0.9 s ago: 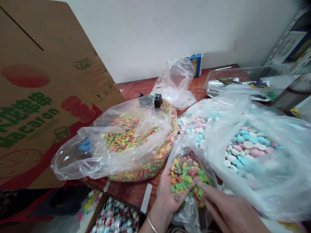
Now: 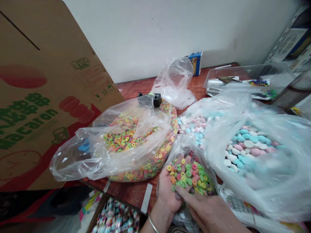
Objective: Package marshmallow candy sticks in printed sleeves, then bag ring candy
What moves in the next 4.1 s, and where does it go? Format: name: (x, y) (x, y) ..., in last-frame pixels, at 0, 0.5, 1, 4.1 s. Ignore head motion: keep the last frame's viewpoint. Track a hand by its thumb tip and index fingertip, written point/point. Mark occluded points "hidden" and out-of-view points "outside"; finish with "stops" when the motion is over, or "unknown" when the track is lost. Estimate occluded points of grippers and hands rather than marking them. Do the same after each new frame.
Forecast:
left hand: (173, 163)/(182, 155) (172, 162)/(180, 154) (173, 162)/(181, 153) (135, 147)/(135, 141)
right hand: (193, 206)/(176, 190) (205, 200)/(192, 184) (203, 207)/(185, 192) (220, 213)/(221, 223)

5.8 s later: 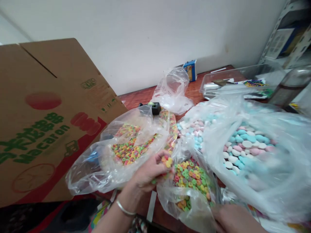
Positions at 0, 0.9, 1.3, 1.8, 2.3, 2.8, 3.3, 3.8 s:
handful of ring candy: (165, 165) (182, 178) (182, 182) (183, 182) (184, 186) (183, 183) (181, 182) (184, 185)
left hand: (172, 166)/(168, 160) (173, 164)/(184, 165) (170, 164)/(185, 165) (167, 165)/(184, 165) (171, 169)/(187, 167) (168, 167)/(185, 165) (165, 167)/(182, 164) (168, 167)/(187, 165)
right hand: (214, 220)/(213, 227) (196, 231)/outside (202, 204)/(188, 192) (204, 200)/(194, 194) (189, 180)/(190, 180) (205, 170)/(204, 179) (199, 177)/(201, 189) (196, 180)/(189, 174)

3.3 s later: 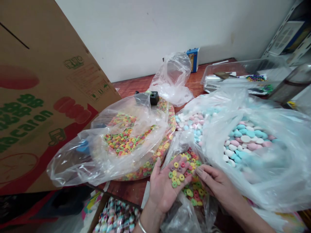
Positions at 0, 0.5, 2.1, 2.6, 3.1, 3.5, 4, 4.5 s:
handful of ring candy: hidden hidden hidden (125, 146) (139, 159) (182, 173) (181, 172) (177, 170)
right hand: (197, 170)/(198, 181) (193, 172)/(186, 166) unknown

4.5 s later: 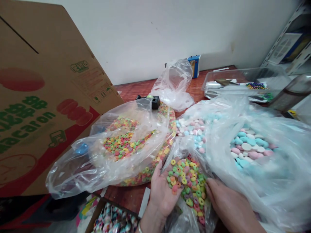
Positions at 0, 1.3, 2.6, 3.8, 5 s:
small plastic bag of ring candy: (190, 185) (190, 185) (190, 185) (190, 185) (191, 168)
left hand: (164, 161)/(178, 159) (166, 163)/(182, 163) (163, 160)/(182, 157) (179, 179)/(180, 168) (188, 189)/(181, 167)
right hand: (211, 188)/(207, 191) (189, 175)/(182, 168) (194, 172)/(195, 182) (202, 187)/(205, 199) (205, 151)/(202, 153)

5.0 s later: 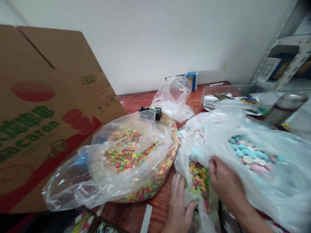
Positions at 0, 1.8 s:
large plastic bag of ring candy: (133, 157) (121, 163)
left hand: (193, 205)/(184, 180) (62, 190)/(53, 187)
right hand: (208, 162)/(205, 165) (141, 128)/(140, 126)

